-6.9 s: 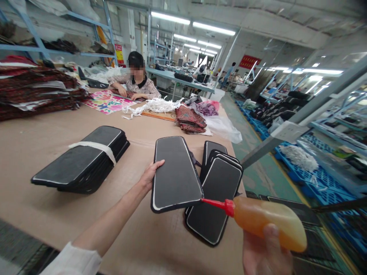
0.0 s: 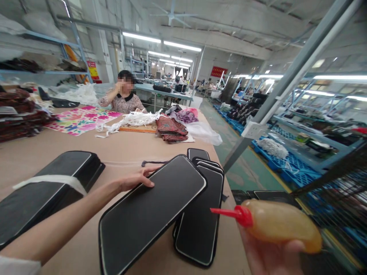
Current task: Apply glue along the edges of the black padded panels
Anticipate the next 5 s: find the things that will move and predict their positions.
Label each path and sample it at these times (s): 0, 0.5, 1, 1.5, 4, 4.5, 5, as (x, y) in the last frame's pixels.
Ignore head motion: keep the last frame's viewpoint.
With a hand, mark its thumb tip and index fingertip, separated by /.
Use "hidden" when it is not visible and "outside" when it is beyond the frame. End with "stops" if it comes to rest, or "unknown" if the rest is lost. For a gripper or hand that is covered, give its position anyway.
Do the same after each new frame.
black padded panel with white piping: (152, 212) (135, 237) (131, 248) (131, 245) (163, 223) (166, 221) (169, 218)
amber glue bottle with red nozzle: (275, 223) (283, 208) (284, 213) (293, 222) hidden hidden hidden
left hand: (153, 186)/(166, 169) (141, 205)/(164, 187) (139, 210)/(164, 194) (139, 209)/(164, 191) (160, 196)/(171, 179) (165, 191)/(173, 176) (169, 187)/(177, 175)
right hand: (297, 240)/(275, 213) (299, 221)/(285, 191) (297, 231)/(277, 191) (306, 241)/(286, 200) unknown

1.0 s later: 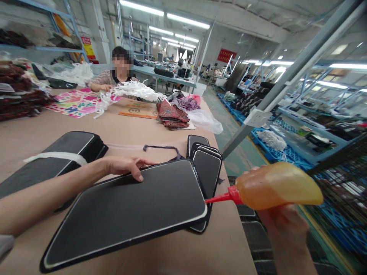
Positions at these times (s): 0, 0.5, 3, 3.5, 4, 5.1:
black padded panel with white piping: (135, 211) (135, 210) (163, 196) (166, 194) (168, 192) (169, 189)
amber glue bottle with red nozzle: (272, 187) (280, 194) hidden hidden hidden hidden
left hand: (141, 182)/(165, 171) (142, 181)/(164, 169) (161, 174)/(171, 160) (165, 169)/(173, 158) (169, 166)/(177, 156) (169, 162)/(175, 155)
right hand: (282, 200)/(269, 170) (288, 207)/(276, 178) unknown

